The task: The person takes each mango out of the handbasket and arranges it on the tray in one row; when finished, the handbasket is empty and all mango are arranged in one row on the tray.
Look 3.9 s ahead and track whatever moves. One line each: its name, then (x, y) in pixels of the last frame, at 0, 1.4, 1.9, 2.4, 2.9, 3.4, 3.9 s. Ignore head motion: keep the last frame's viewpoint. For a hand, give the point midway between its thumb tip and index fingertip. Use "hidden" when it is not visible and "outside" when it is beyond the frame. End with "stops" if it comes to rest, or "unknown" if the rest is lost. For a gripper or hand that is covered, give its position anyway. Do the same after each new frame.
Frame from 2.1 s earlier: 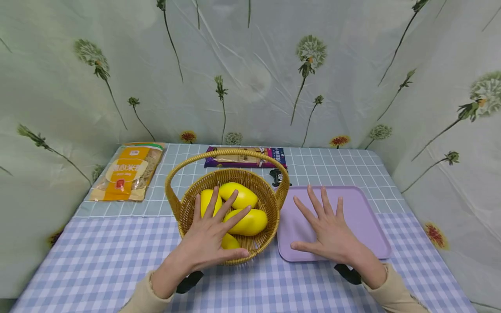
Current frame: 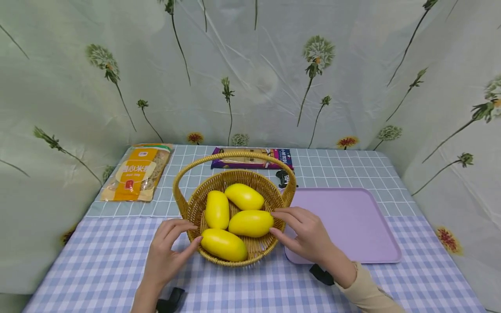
right hand: (268, 224) (242, 224) (241, 224) (240, 225) (240, 221) (241, 217) (248, 215)

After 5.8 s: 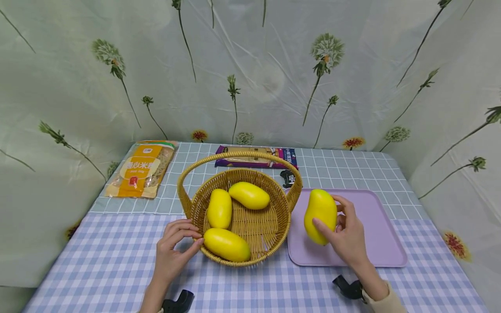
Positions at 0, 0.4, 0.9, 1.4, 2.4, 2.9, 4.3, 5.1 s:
yellow mango: (320, 217) (316, 217) (312, 221) stops
right hand: (322, 211) (317, 210) (312, 212) (309, 214) (307, 211) (308, 211) (300, 215) (244, 226)

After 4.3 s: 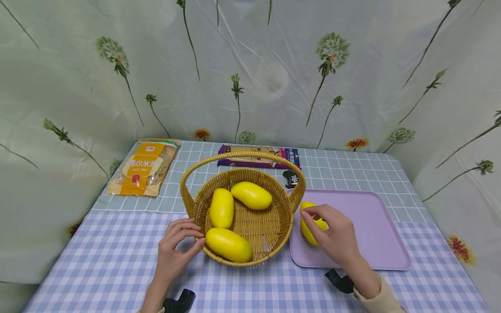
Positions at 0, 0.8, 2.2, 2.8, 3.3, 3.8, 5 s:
yellow mango: (229, 245) (229, 245) (228, 245) (228, 245) (228, 245) (229, 245) (237, 233)
right hand: (303, 216) (246, 227) (224, 241) (225, 241) (224, 242) (225, 243) (234, 225)

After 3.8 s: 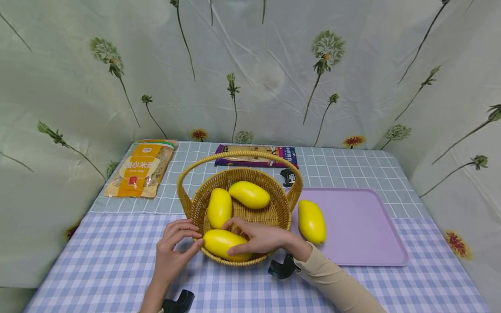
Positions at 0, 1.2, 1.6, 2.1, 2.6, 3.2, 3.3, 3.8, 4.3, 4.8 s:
yellow mango: (227, 245) (235, 232) (244, 226) (268, 226) (291, 226) (313, 226) (318, 224) (336, 214) (340, 213) (339, 217)
right hand: (223, 242) (232, 225) (243, 220) (266, 220) (290, 218) (314, 216) (320, 214) (340, 205) (343, 205) (340, 209)

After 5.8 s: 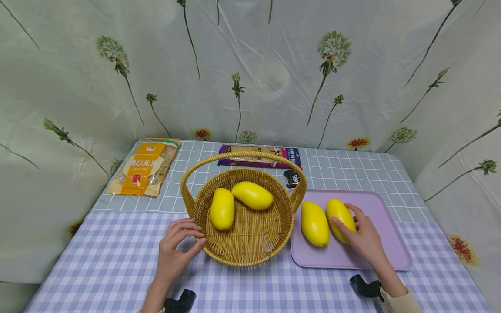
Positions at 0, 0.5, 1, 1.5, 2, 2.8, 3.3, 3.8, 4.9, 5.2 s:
right hand: (340, 213) (339, 214) (340, 215) (340, 215) (317, 217) (259, 198) (240, 189) (238, 191) (240, 194) (241, 196)

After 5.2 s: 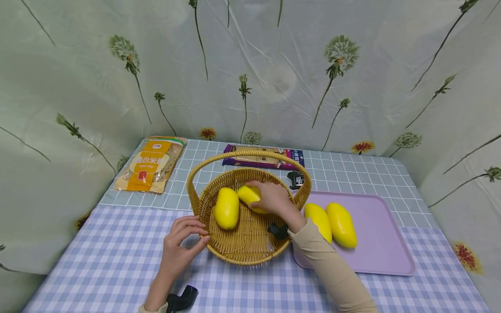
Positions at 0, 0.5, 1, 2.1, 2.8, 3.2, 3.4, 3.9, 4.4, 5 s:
yellow mango: (254, 199) (255, 203) (255, 205) (250, 196) (256, 205) (265, 214) (272, 218) (299, 224) (325, 224) (351, 213)
right hand: (245, 196) (246, 199) (246, 201) (241, 192) (249, 205) (261, 213) (268, 217) (299, 225) (328, 221) (356, 208)

